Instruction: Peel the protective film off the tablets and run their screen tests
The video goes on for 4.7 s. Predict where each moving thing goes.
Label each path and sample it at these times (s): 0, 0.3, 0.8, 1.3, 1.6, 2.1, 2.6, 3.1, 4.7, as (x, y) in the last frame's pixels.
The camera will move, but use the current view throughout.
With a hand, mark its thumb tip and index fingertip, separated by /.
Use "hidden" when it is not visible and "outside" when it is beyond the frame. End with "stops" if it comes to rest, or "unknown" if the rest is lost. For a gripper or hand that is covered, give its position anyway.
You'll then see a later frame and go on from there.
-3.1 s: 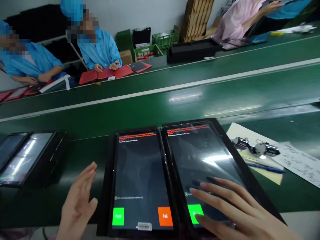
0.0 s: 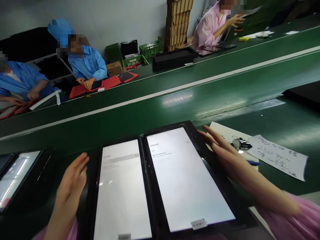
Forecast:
black tray with two tablets: (150, 183) (143, 161) (141, 113) (148, 113) stops
clear protective film: (122, 190) (115, 166) (128, 117) (135, 116) stops
clear protective film: hidden hidden (176, 157) (176, 157) (176, 157) (179, 193) (176, 189) (173, 186) (173, 114)
right hand: (207, 146)/(202, 129) (202, 132)/(194, 124) (160, 101)/(161, 98) (167, 90)/(167, 91) (180, 123)/(177, 125) (198, 197)/(194, 203) unknown

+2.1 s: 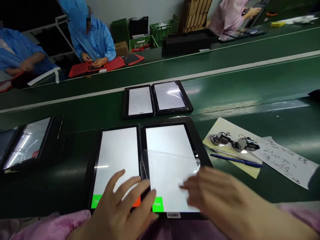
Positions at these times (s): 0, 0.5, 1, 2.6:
clear protective film: (171, 181) (168, 178) (166, 175) (177, 101)

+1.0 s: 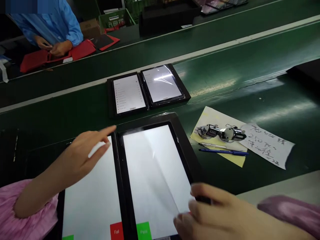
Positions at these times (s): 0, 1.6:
clear protective film: (154, 180) (157, 95)
left hand: (105, 144)/(112, 130) outside
right hand: (183, 220)/(174, 218) (173, 98)/(177, 100)

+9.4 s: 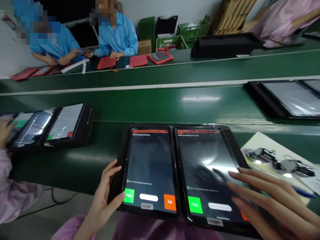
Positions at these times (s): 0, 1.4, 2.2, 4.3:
black tray with two tablets: (178, 173) (178, 173) (178, 173) (169, 100)
clear protective film: (207, 172) (207, 172) (207, 172) (192, 98)
left hand: (123, 187)/(120, 168) (137, 137)/(141, 133) (127, 145)/(128, 134) (125, 95)/(131, 101)
right hand: (239, 196)/(228, 184) (188, 134)/(183, 134) (224, 140)/(216, 132) (214, 94)/(206, 100)

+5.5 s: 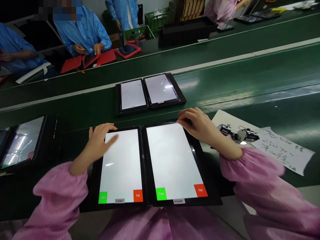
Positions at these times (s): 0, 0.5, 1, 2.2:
clear protective film: (174, 161) (167, 168) (160, 175) (169, 113)
left hand: (120, 136)/(118, 132) (165, 205)/(167, 206) (127, 164)/(135, 164) (158, 197)/(147, 204)

